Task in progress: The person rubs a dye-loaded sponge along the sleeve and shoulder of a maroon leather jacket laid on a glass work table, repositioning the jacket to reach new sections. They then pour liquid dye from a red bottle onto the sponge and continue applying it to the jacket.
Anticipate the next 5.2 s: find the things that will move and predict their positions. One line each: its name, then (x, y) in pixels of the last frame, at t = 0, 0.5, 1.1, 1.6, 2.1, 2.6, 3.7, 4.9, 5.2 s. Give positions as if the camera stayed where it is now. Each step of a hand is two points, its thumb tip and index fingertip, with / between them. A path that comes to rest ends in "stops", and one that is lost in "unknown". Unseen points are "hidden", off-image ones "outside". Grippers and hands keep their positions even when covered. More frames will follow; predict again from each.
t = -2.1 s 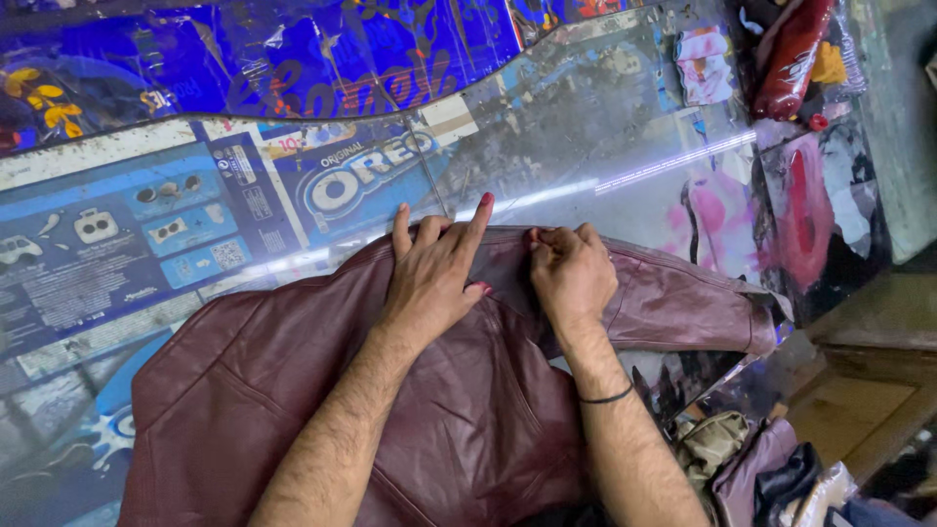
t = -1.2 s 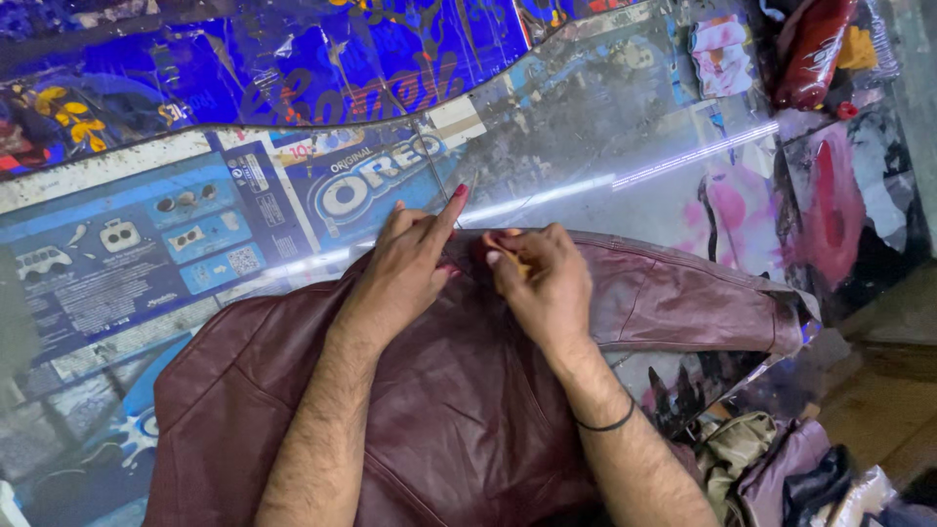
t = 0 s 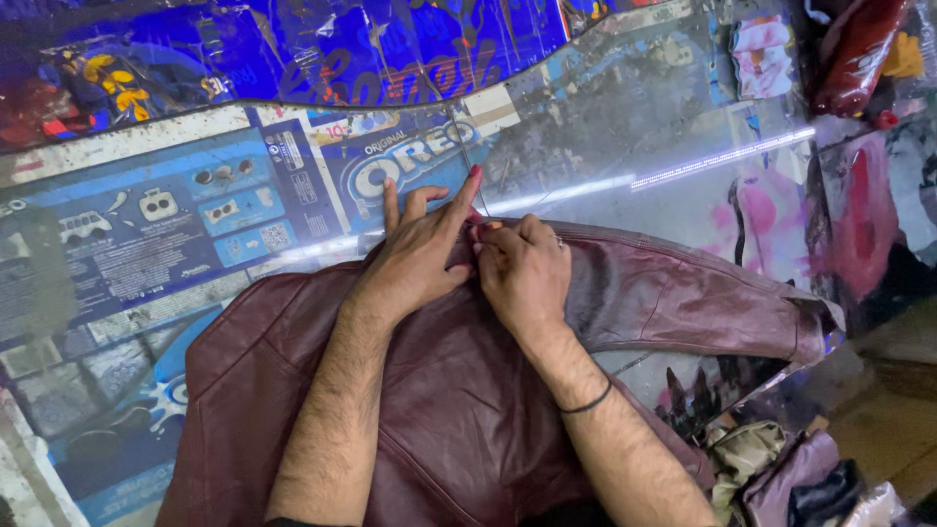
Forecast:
dye-stained orange sponge: (489, 231) (491, 234) (480, 242) (494, 235) (519, 237) (510, 237) (630, 245) (514, 245) (665, 237)
left hand: (468, 278)/(472, 167) (470, 278)/(469, 166) (469, 281)/(472, 169) (470, 281)/(473, 168) (495, 267)/(498, 175) (491, 268)/(491, 171) (491, 274)/(494, 174) (481, 281)/(476, 165) (480, 282)/(478, 172)
right hand: (489, 243)/(492, 234) (493, 260)/(482, 249) (487, 246)/(478, 239) (497, 247)/(491, 241) (526, 249)/(526, 241) (520, 242)/(517, 234) (620, 243)/(630, 237) (538, 260)/(526, 250) (659, 259)/(668, 242)

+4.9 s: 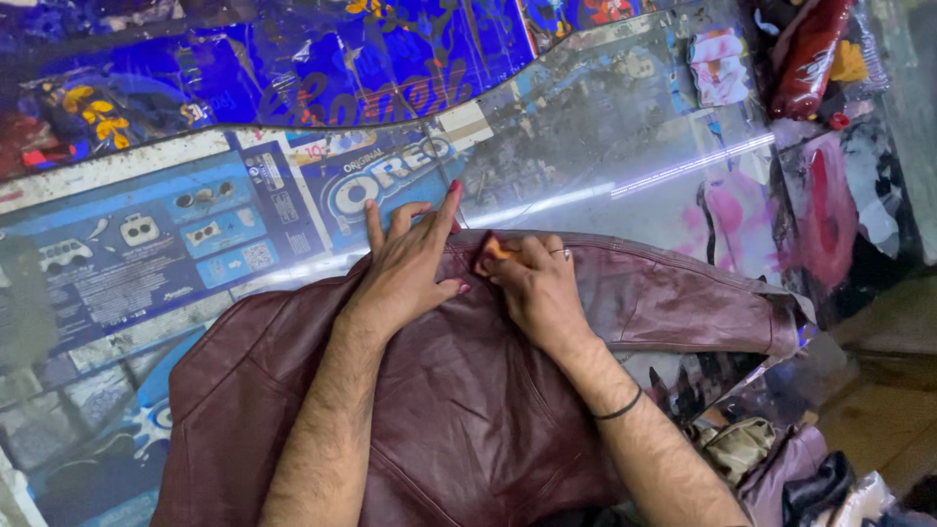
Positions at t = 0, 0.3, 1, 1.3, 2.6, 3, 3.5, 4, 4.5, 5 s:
maroon leather jacket: (417, 414) (417, 414) (417, 414) (417, 414) (417, 414) (417, 414) (417, 414) (420, 426) (408, 441) (408, 420)
dye-stained orange sponge: (493, 255) (638, 241) (639, 238) (659, 247) (797, 163) (776, 215) (769, 234) (699, 286) (693, 286) (680, 271)
left hand: (463, 291)/(452, 180) (462, 292)/(454, 186) (489, 299)/(463, 218) (487, 293)/(467, 217) (476, 353)/(455, 337) (448, 343)/(422, 329) (473, 311)/(438, 292) (482, 326)/(453, 298) (430, 355)/(439, 316) (542, 451)/(529, 433)
right hand: (518, 269)/(505, 259) (634, 262)/(641, 245) (626, 261)/(619, 249) (647, 267)/(650, 253) (798, 172)/(813, 153) (784, 216)/(780, 203) (771, 242)/(768, 227) (719, 297)/(717, 272) (717, 289)/(710, 276) (706, 279)/(698, 256)

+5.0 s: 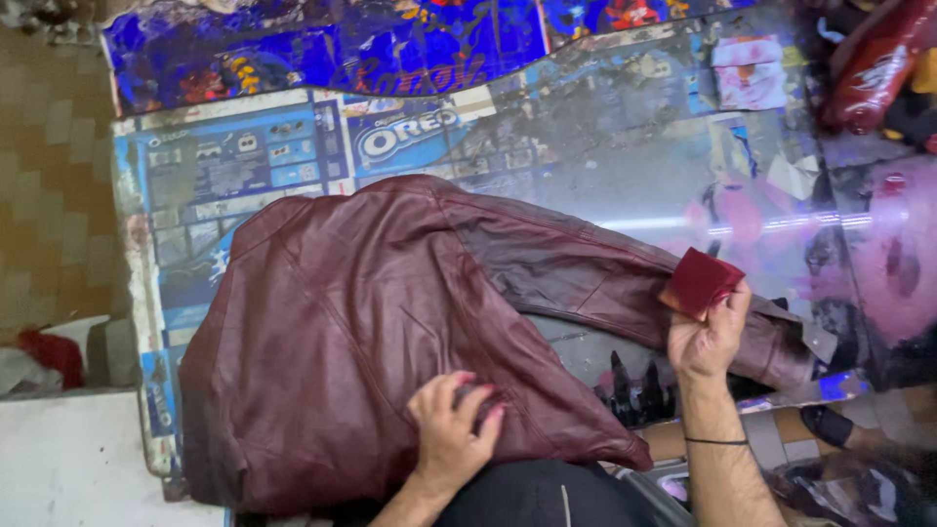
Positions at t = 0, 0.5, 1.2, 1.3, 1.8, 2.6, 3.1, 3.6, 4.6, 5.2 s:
maroon leather jacket: (388, 337) (382, 337) (397, 266) stops
dye-stained orange sponge: (700, 284) (687, 277) (722, 308) (717, 310) (717, 341) (593, 129) (538, 183) (552, 140) (530, 172) (571, 113)
left hand: (501, 410)/(488, 385) (220, 405)/(210, 416) (314, 161)/(298, 130) (446, 215)/(445, 190) (504, 136)/(500, 104) (559, 208)/(529, 180) (585, 226)/(512, 195) (587, 233)/(519, 200) (584, 241)/(513, 206) (540, 205)/(498, 167)
right hand: (725, 296)/(725, 273) (708, 288)/(710, 266) (741, 322)/(753, 300) (735, 322)/(748, 301) (738, 357)/(750, 331) (611, 119)/(602, 108) (571, 177)/(549, 175) (582, 147)/(561, 142) (545, 173)/(531, 169) (590, 131)/(582, 114)

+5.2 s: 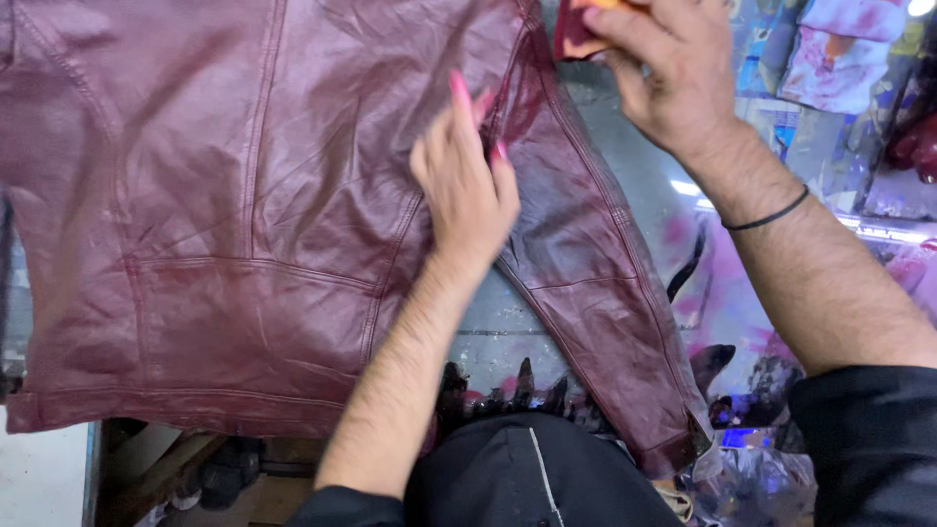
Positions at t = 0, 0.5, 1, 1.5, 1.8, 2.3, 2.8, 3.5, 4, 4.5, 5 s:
dye-stained orange sponge: (583, 26) (494, 85) (499, 122) (515, 66) (518, 52) (563, 53) (538, 143) (666, 121) (904, 304) (923, 238) (868, 307)
left hand: (505, 152)/(453, 86) (461, 90)/(444, 12) (462, 88)/(458, 13) (461, 90)/(453, 10) (460, 90)/(452, 7) (497, 173)/(460, 91) (542, 210)/(474, 144) (526, 239)/(516, 197) (513, 288)/(488, 244) (512, 280)/(487, 237) (520, 278)/(500, 236)
right hand: (602, 62)/(598, 34) (531, 117)/(514, 103) (540, 131)/(512, 126) (530, 108)/(514, 94) (541, 95)/(518, 92) (573, 89)/(552, 76) (575, 152)/(558, 149) (661, 155)/(658, 134) (896, 308)/(917, 305) (929, 260)/outside (891, 308)/(886, 293)

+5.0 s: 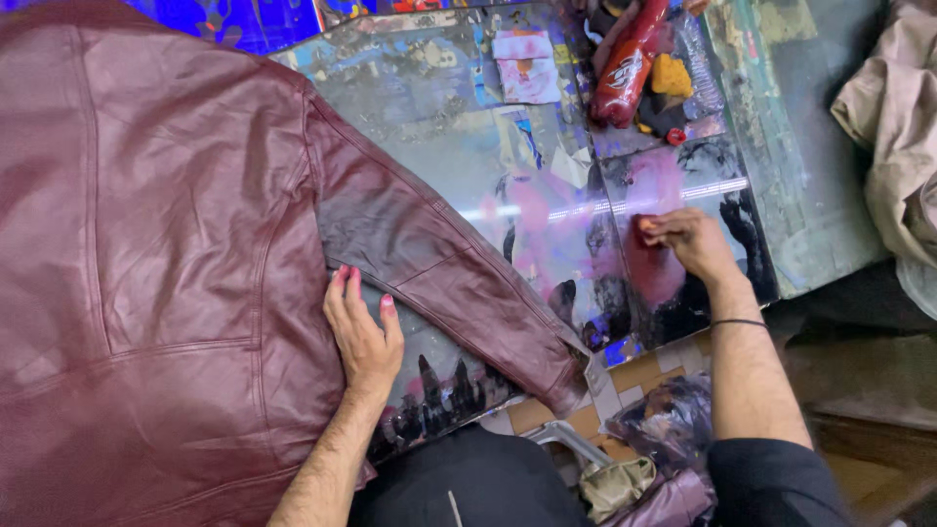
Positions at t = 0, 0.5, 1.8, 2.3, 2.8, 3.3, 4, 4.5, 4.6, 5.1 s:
dye-stained orange sponge: (646, 231) (642, 245) (322, 159) (334, 150) (332, 155) (356, 165) (346, 199) (347, 209) (329, 229) (326, 238)
left hand: (388, 301)/(355, 271) (406, 308)/(357, 284) (368, 249)/(278, 217) (378, 250)/(287, 206) (362, 254)/(274, 187) (303, 249)/(297, 179) (303, 257)/(291, 175) (300, 253)/(308, 177) (300, 251)/(310, 176) (311, 241)/(310, 168)
right hand: (658, 226)/(649, 217) (657, 250)/(658, 233) (332, 189)/(316, 186) (351, 171)/(330, 168) (346, 184)/(330, 184) (373, 194)/(346, 186) (362, 224)/(340, 224) (360, 229)/(338, 227) (355, 243)/(329, 232) (347, 261)/(325, 246)

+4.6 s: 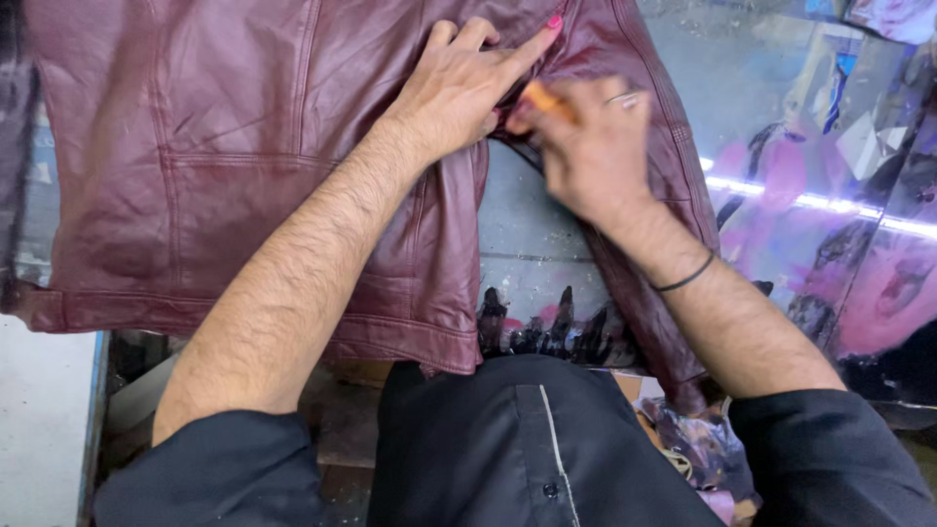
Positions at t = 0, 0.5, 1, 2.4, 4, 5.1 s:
dye-stained orange sponge: (539, 102) (534, 112) (564, 147) (608, 232) (594, 157) (881, 309)
left hand: (488, 114)/(551, 25) (506, 107)/(562, 13) (506, 107)/(559, 11) (504, 108)/(562, 12) (494, 119)/(556, 24) (519, 92)/(533, 38)
right hand: (559, 132)/(538, 105) (543, 149)/(528, 121) (573, 164)/(546, 143) (643, 253)/(605, 248) (585, 194)/(575, 168) (855, 321)/(903, 317)

